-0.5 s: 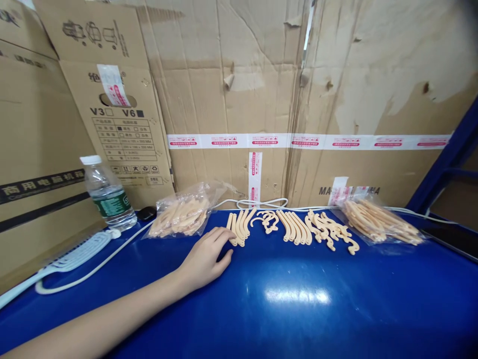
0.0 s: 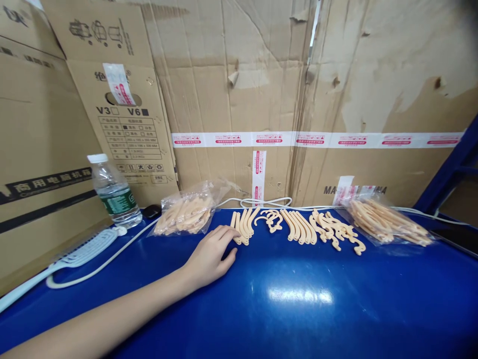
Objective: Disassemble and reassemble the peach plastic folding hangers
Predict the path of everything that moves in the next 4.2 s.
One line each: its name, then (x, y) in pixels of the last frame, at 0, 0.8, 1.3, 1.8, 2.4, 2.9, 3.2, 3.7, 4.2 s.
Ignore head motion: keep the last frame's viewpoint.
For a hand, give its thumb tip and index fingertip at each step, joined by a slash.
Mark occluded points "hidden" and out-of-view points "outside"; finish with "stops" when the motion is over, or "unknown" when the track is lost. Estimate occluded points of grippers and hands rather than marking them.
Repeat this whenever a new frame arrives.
peach plastic hanger arm: (233, 223) (230, 224) (225, 225) (258, 232) (243, 242) (243, 264) (246, 257) stops
peach plastic hanger hook: (274, 214) (273, 217) (270, 208) (279, 216) (294, 228) (285, 236) (287, 236) (287, 241) (287, 241)
left hand: (232, 249)/(242, 240) (232, 246)/(241, 242) (235, 243)/(240, 249) (257, 252)/(261, 261) (264, 254)/(257, 251) (266, 263)/(270, 269) (267, 266)/(270, 270) (268, 269)/(271, 273) (270, 272)/(272, 276)

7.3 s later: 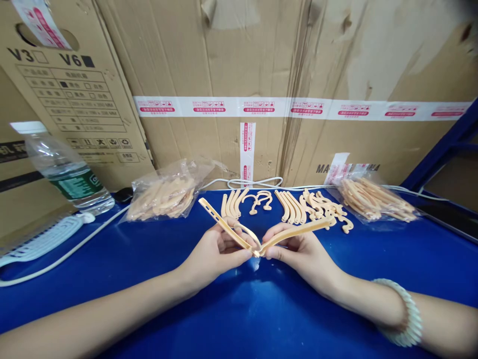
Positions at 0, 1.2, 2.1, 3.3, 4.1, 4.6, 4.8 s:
peach plastic hanger arm: (227, 228) (223, 230) (230, 250) (236, 242) (236, 237) stops
peach plastic hanger hook: (251, 233) (258, 216) (266, 220) (264, 213) stops
peach plastic hanger arm: (295, 231) (294, 230) (294, 250) (290, 237) (289, 233) (292, 232) (292, 232)
left hand: (257, 253)/(241, 236) (256, 251)/(234, 236) (221, 252)/(222, 245) (214, 242)/(218, 243) (216, 238)/(217, 240) (209, 240)/(212, 238) (211, 241)/(212, 240)
right hand: (264, 253)/(266, 244) (264, 249)/(274, 244) (306, 245)/(302, 247) (312, 234)/(308, 236) (312, 233)/(311, 237) (336, 220)/(335, 222) (330, 225)/(330, 225)

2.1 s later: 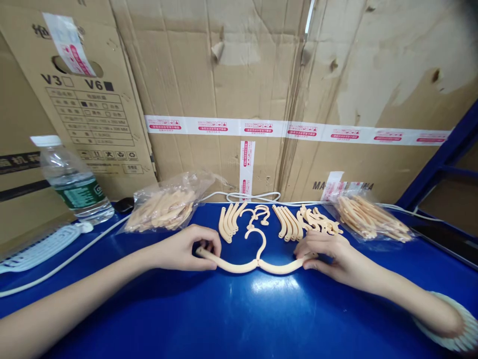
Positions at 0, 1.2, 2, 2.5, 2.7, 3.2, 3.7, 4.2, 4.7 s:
peach plastic hanger arm: (226, 266) (232, 258) (233, 253) (232, 254) (232, 254) (233, 251) stops
peach plastic hanger hook: (262, 236) (261, 228) (260, 225) (260, 225) (260, 225) (260, 223) stops
peach plastic hanger arm: (288, 268) (286, 254) (284, 250) (287, 250) (288, 250) (286, 248) stops
left hand: (217, 268)/(218, 261) (211, 257)/(214, 258) (213, 253)/(213, 255) (206, 255)/(209, 253) (207, 256)/(208, 254) (213, 251)/(209, 253) stops
right hand: (301, 263)/(297, 265) (308, 252)/(304, 254) (308, 250)/(307, 255) (331, 239)/(330, 241) (325, 243)/(326, 243) (311, 247)/(311, 250) stops

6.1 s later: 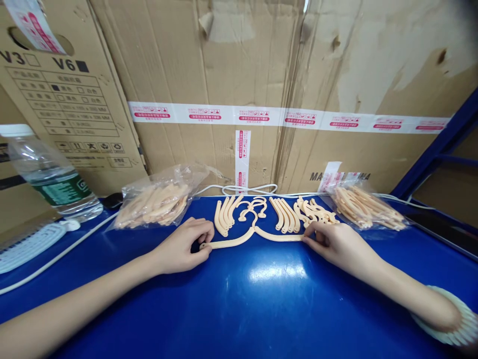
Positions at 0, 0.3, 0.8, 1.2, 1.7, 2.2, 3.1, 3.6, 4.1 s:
peach plastic hanger arm: (217, 218) (217, 218) (217, 218) (217, 218) (214, 218) (211, 218) (230, 244) (219, 254) (217, 269)
peach plastic hanger hook: (247, 203) (247, 203) (247, 203) (247, 203) (247, 204) (249, 190) (267, 241) (285, 228) (281, 236)
left hand: (208, 245)/(205, 247) (207, 246)/(204, 247) (211, 233)/(209, 239) (211, 223)/(224, 228) (210, 227)/(221, 228) (210, 229)/(217, 235) (239, 255)/(233, 223) (244, 266)/(229, 267) (243, 270)/(233, 283)
right hand: (306, 239)/(307, 240) (307, 240)/(312, 244) (305, 315)/(317, 318) (296, 301)/(305, 308) (249, 225)/(244, 221) (246, 195)/(247, 196) (268, 256)/(264, 263) (267, 261)/(274, 248) (263, 268)/(264, 267)

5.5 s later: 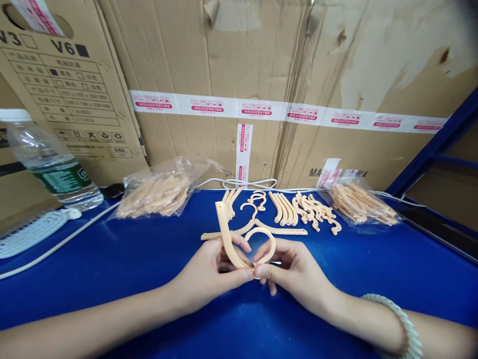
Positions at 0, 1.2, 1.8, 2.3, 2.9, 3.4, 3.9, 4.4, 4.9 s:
peach plastic hanger arm: (228, 244) (222, 237) (222, 236) (220, 236) (219, 235) (224, 237) (219, 243) (212, 218) (227, 246)
peach plastic hanger hook: (270, 237) (260, 224) (260, 223) (251, 235) (244, 246) (249, 244) (259, 229) (256, 193) (258, 215)
peach plastic hanger arm: (279, 207) (275, 201) (282, 202) (277, 211) (280, 231) (282, 236) (285, 239) (278, 231) (283, 245)
left hand: (258, 272)/(248, 250) (254, 259)/(242, 241) (254, 259)/(241, 241) (250, 257)/(238, 239) (249, 259)/(234, 243) (250, 268)/(236, 252) (252, 263)/(233, 256) (224, 215)/(215, 217) (225, 244)/(216, 244)
right hand: (253, 270)/(255, 262) (277, 220)/(272, 217) (285, 202)/(281, 206) (283, 223)/(288, 214) (259, 259)/(260, 249) (258, 263)/(260, 254) (254, 266)/(259, 259) (301, 230)/(301, 227) (303, 239)/(305, 242)

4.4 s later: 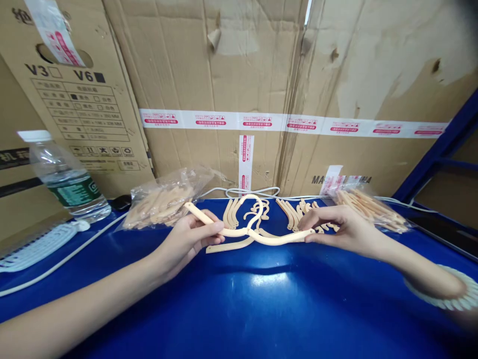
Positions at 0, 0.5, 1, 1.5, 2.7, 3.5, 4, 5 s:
peach plastic hanger arm: (216, 228) (231, 257) (235, 254) stops
peach plastic hanger hook: (259, 202) (262, 224) stops
peach plastic hanger arm: (282, 240) (288, 255) (290, 249) stops
peach plastic hanger hook: hidden (263, 202) (263, 202) (263, 202) (266, 202) (264, 203) (261, 193) (280, 202)
left hand: (228, 225)/(219, 227) (230, 255)/(220, 255) (227, 255)/(231, 246) (225, 255)/(232, 249) (216, 224)/(231, 223) (216, 228)/(233, 222) (216, 229)/(232, 223) (217, 224)/(223, 232)
right hand: (306, 239)/(305, 237) (308, 249)/(311, 252) (307, 247)/(307, 241) (282, 222)/(277, 220) (272, 203)/(268, 204) (260, 208)/(262, 206) (261, 195)/(263, 193) (278, 201)/(274, 207)

